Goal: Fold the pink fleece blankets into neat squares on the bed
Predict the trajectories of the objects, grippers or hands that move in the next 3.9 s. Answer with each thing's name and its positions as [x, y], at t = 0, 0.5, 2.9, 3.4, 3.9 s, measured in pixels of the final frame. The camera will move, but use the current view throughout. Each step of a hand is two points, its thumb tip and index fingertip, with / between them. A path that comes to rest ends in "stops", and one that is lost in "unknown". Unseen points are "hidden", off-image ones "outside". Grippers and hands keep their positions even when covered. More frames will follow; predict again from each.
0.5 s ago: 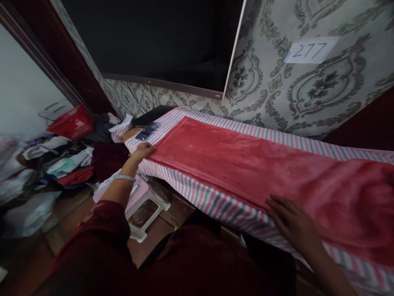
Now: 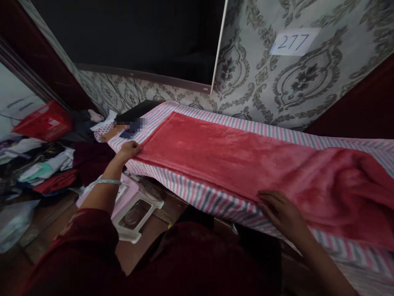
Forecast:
pink fleece blanket: [277, 171] [268, 167] [258, 163] [255, 164] [220, 153]
right hand: [261, 201]/[256, 197] [225, 171]/[222, 161] [211, 169]/[207, 159] [220, 186]/[215, 175] [221, 182]/[217, 172]

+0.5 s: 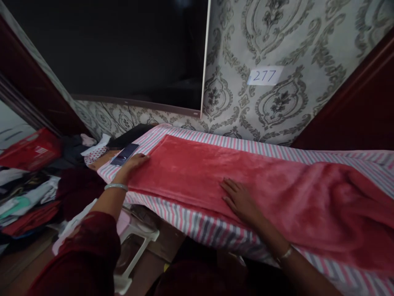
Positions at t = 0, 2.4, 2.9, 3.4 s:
pink fleece blanket: [266, 189] [255, 185] [253, 186] [216, 176]
right hand: [223, 195]/[219, 184] [209, 193]/[204, 182] [220, 213]/[213, 200] [220, 209]/[215, 197]

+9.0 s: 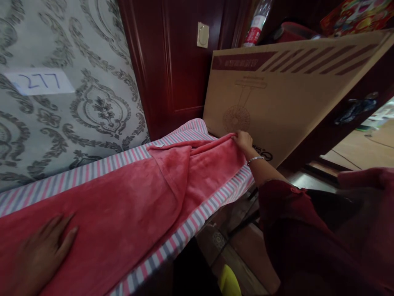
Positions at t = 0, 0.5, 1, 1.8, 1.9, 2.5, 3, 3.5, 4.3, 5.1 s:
pink fleece blanket: [114, 215] [111, 215] [103, 219] [120, 203] [119, 202] [121, 199] [122, 201] [120, 198] [130, 196] [130, 192]
right hand: [233, 138]/[234, 137] [237, 157]/[238, 158] [249, 146]/[248, 146] [238, 153]/[235, 149] [224, 148]/[221, 143] [209, 133]/[208, 130] [205, 137]/[206, 139] [230, 141]/[227, 136] [247, 157]/[244, 156] [237, 156]/[242, 158]

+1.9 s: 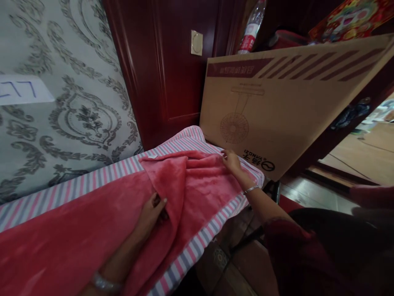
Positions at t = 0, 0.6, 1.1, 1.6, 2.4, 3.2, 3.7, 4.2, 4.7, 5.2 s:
pink fleece blanket: [102, 229] [105, 224] [106, 227] [104, 223] [116, 219] [117, 213] [120, 218] [115, 218] [114, 219] [117, 223]
left hand: [171, 197]/[167, 197] [181, 222]/[187, 201] [187, 233]/[194, 213] [183, 230]/[187, 221] [188, 239]/[192, 236] [192, 235]/[191, 235] [191, 237]/[198, 238] [183, 234]/[190, 235] [191, 243]/[197, 238] [188, 246]/[208, 228]
right hand: [223, 158]/[219, 152] [207, 141]/[206, 138] [202, 146]/[204, 148] [230, 150]/[227, 145] [248, 167]/[245, 166] [237, 166]/[243, 167] [244, 170]/[249, 169] [248, 158]/[251, 158] [248, 173]/[251, 174] [251, 170]/[251, 167]

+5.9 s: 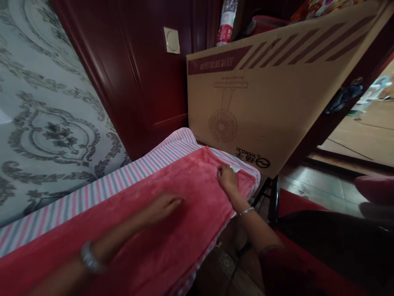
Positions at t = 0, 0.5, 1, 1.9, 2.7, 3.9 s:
pink fleece blanket: [98, 247] [104, 218] [143, 232] [110, 208] [118, 214] [110, 209]
left hand: [182, 199]/[188, 203] [191, 157]/[191, 161] [203, 173]/[202, 175] [188, 147]/[189, 149] [189, 152]/[187, 154] [172, 163]/[169, 161]

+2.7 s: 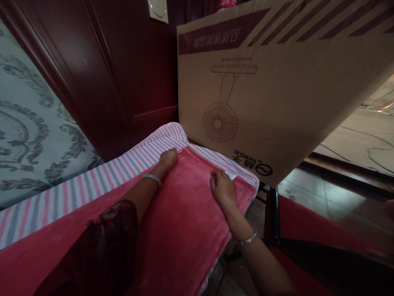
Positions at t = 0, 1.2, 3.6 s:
pink fleece blanket: [68, 247] [51, 243] outside
left hand: [177, 153]/[175, 154] [154, 167]/[151, 164] unknown
right hand: [213, 177]/[211, 174] [215, 177]/[212, 173] [232, 179]/[236, 176]

